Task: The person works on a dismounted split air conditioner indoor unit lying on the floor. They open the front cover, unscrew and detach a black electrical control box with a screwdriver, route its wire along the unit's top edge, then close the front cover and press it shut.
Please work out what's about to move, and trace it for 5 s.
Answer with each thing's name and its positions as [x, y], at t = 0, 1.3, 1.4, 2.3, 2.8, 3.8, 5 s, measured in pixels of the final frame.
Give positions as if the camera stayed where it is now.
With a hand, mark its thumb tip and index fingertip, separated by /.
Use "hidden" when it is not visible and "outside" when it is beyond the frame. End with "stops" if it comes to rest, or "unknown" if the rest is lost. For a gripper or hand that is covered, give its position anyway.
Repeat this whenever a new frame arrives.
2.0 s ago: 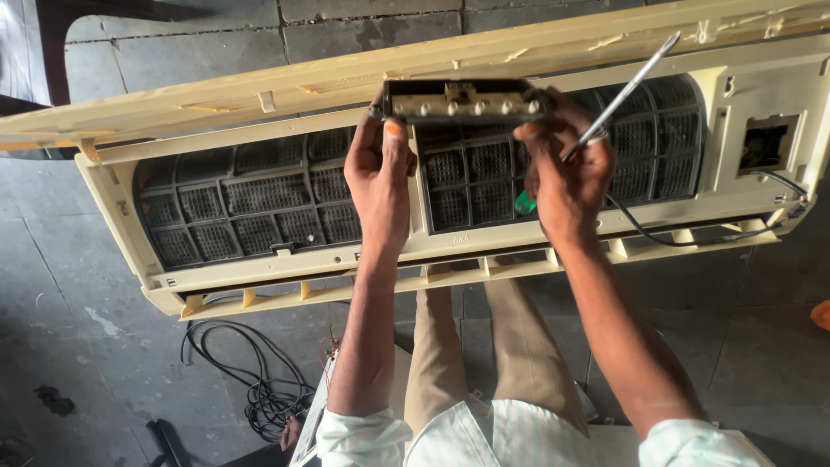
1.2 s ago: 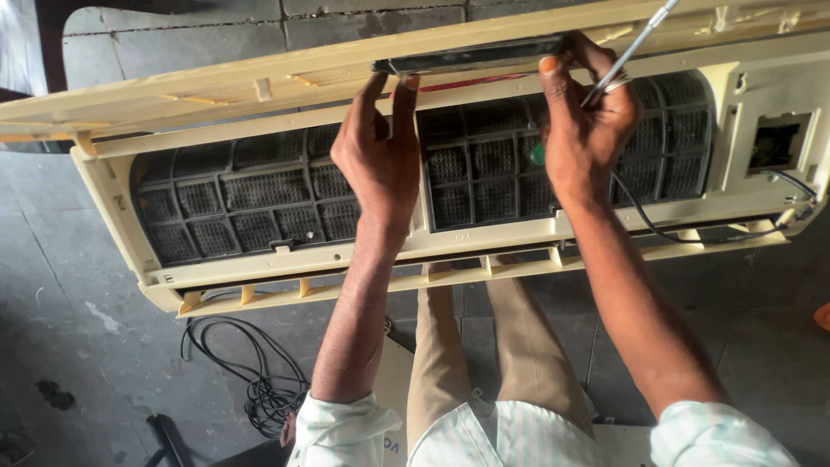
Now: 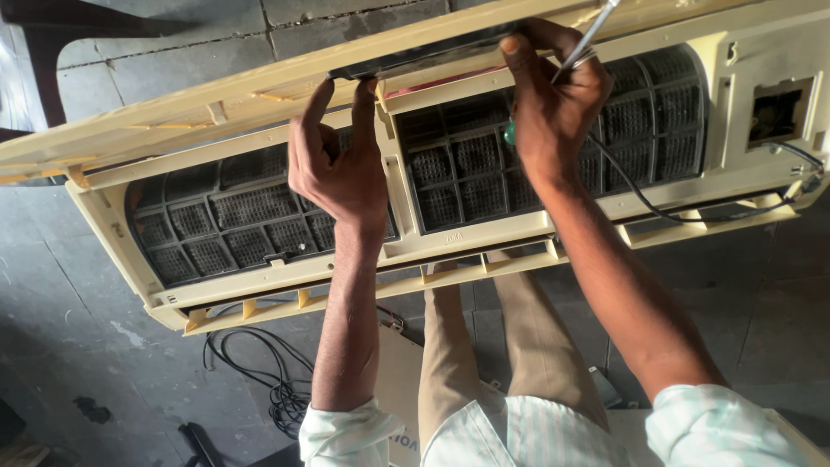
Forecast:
green-handled screwdriver: [559, 75] [519, 98] [518, 98] [581, 159] [653, 287] outside [536, 389]
left hand: [366, 90]/[326, 83] [352, 84]/[263, 36] [354, 89]/[261, 46] [340, 181]/[447, 124] [318, 224]/[550, 124] outside [340, 322]/[369, 317]
right hand: [513, 44]/[519, 35] [456, 70]/[472, 65] [458, 70]/[471, 65] [541, 139]/[537, 157] [623, 260]/[615, 283] outside/[582, 454] [538, 422]/[553, 386]

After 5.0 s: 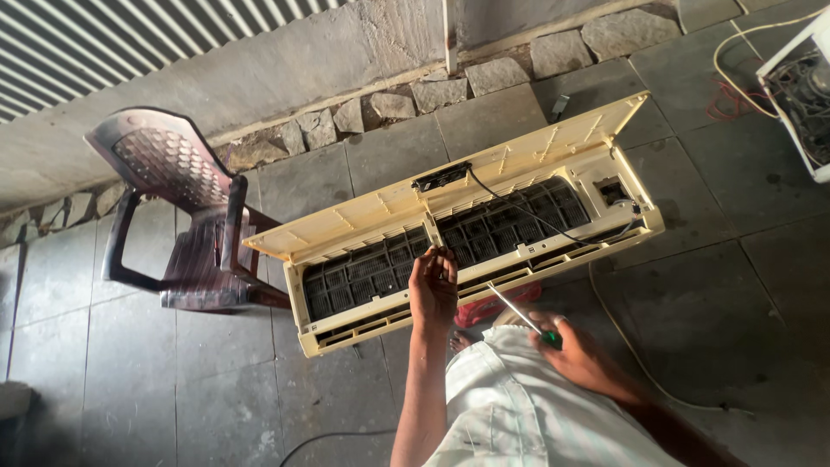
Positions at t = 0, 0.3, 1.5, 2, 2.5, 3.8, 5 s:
green-handled screwdriver: [527, 319] [508, 295] [565, 337] [543, 309] [508, 226] [511, 218] [510, 219]
left hand: [423, 256]/[433, 252] [437, 248]/[444, 245] [487, 281]/[498, 279] [487, 255]/[497, 249] [469, 190]/[474, 193] [468, 174]/[469, 178] [470, 174]/[473, 172]
right hand: [535, 341]/[536, 316] [530, 320]/[521, 292] [579, 343]/[569, 342] [561, 312]/[555, 318] [514, 239]/[517, 231] [519, 234]/[521, 235] [514, 236]/[519, 240]

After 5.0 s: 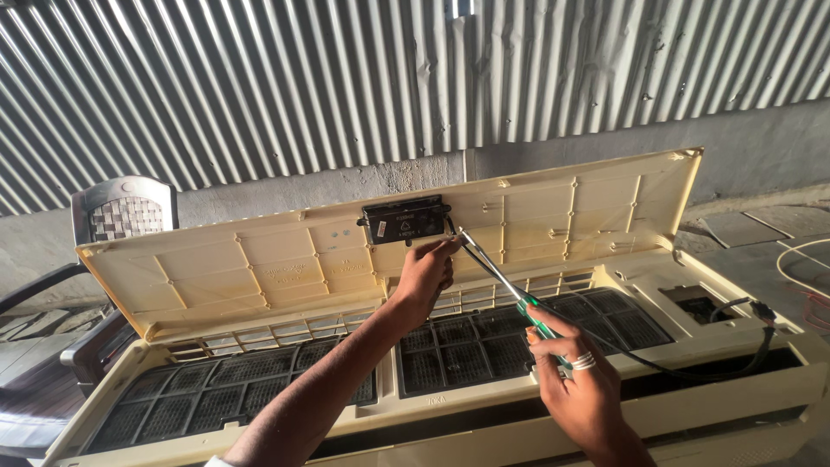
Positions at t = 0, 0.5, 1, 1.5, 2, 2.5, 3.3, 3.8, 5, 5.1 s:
green-handled screwdriver: [519, 298] [522, 293] [497, 260] [498, 263] [496, 260] stops
small screw: [462, 231] [469, 227] [446, 209] stops
left hand: [457, 241]/[464, 246] [442, 223]/[427, 194] [442, 215]/[413, 203] [439, 244]/[411, 181] [428, 241]/[414, 182] [435, 241]/[414, 184] stops
right hand: [530, 340]/[540, 342] [533, 330]/[541, 335] [509, 299]/[515, 299] [511, 298]/[515, 299] [511, 297]/[515, 298] [506, 294]/[510, 294] stops

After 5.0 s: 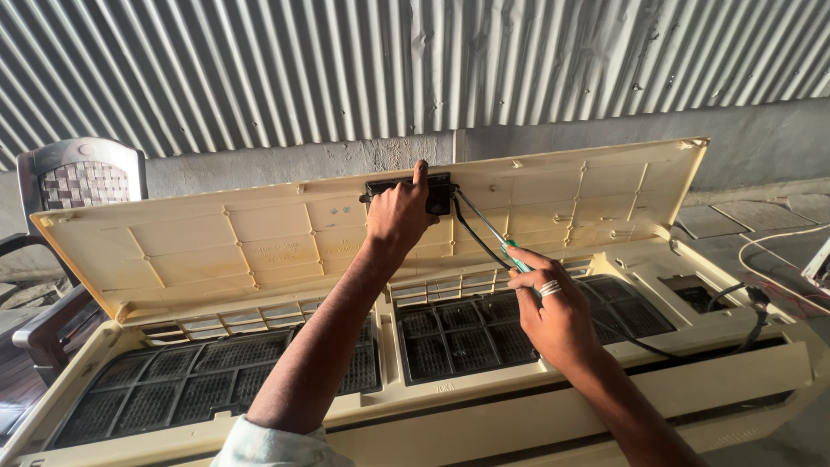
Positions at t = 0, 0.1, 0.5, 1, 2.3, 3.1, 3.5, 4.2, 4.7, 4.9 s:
green-handled screwdriver: [503, 240] [503, 241] [503, 241] [498, 238] [497, 236] [512, 219] [524, 230] [514, 225] [512, 224] [523, 223]
left hand: [437, 222]/[417, 161] [437, 222]/[417, 160] [437, 222]/[418, 162] [437, 222]/[418, 159] [438, 220]/[419, 161] [449, 204]/[427, 178] stops
right hand: [515, 280]/[519, 279] [515, 280]/[519, 280] [515, 280]/[519, 280] [508, 277]/[507, 266] [500, 256]/[508, 250] [538, 253]/[528, 217] [529, 244]/[531, 229] [522, 252]/[523, 223] [515, 238]/[523, 234] [531, 236]/[539, 215]

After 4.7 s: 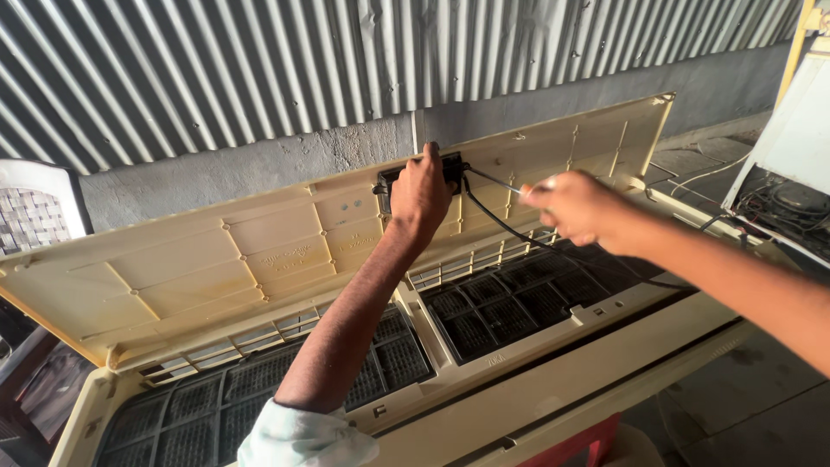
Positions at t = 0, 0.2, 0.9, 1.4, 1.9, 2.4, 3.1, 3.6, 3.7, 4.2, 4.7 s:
green-handled screwdriver: [521, 193] [534, 191] [517, 194] [529, 216] [524, 328] [527, 338] [520, 325] [501, 298] [499, 285] [477, 263] [469, 258]
small screw: hidden hidden hidden hidden [440, 270] [447, 284] [444, 279] [438, 245] [433, 232] [421, 217] [422, 210]
left hand: [452, 181]/[430, 157] [452, 184]/[428, 157] [449, 186]/[430, 152] [445, 167]/[425, 150] [438, 295]/[448, 277] [431, 263]/[442, 267] [436, 257]/[449, 269] [426, 228]/[440, 235] [424, 219]/[437, 225] [420, 227]/[428, 222] [421, 223]/[428, 220]
right hand: [528, 206]/[531, 201] [545, 202]/[549, 180] [537, 220]/[524, 196] [534, 228]/[527, 215] [538, 351]/[521, 323] [536, 359]/[522, 325] [538, 354]/[523, 316] [512, 325]/[503, 291] [506, 303]/[502, 272] [484, 285]/[477, 259] [478, 294]/[474, 251]

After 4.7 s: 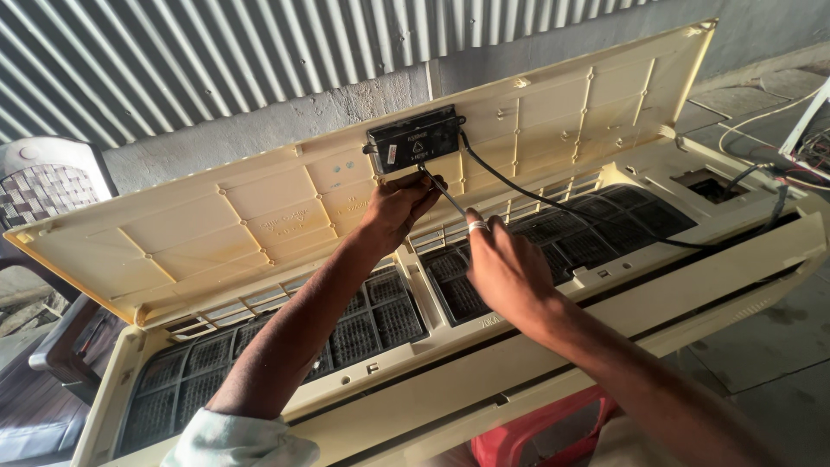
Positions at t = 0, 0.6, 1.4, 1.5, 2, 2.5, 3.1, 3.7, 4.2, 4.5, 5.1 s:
green-handled screwdriver: [469, 218] [471, 208] [482, 199] [485, 197] [472, 213] [475, 211] [480, 208] [482, 213] [482, 209] [473, 201] [481, 203]
left hand: [425, 182]/[432, 179] [399, 148]/[392, 113] [420, 157]/[387, 130] [421, 158]/[386, 125] [422, 159]/[388, 127] [425, 157]/[390, 124] [425, 156]/[395, 127] [425, 159]/[395, 128] stops
right hand: [479, 254]/[475, 210] [487, 233]/[478, 199] [494, 215]/[503, 201] [491, 209]/[500, 201] [479, 235]/[485, 230] [480, 216]/[486, 222] [488, 218]/[490, 214] [483, 223]/[495, 216] [485, 221]/[487, 221] [485, 232]/[497, 226] [509, 234]/[493, 200]

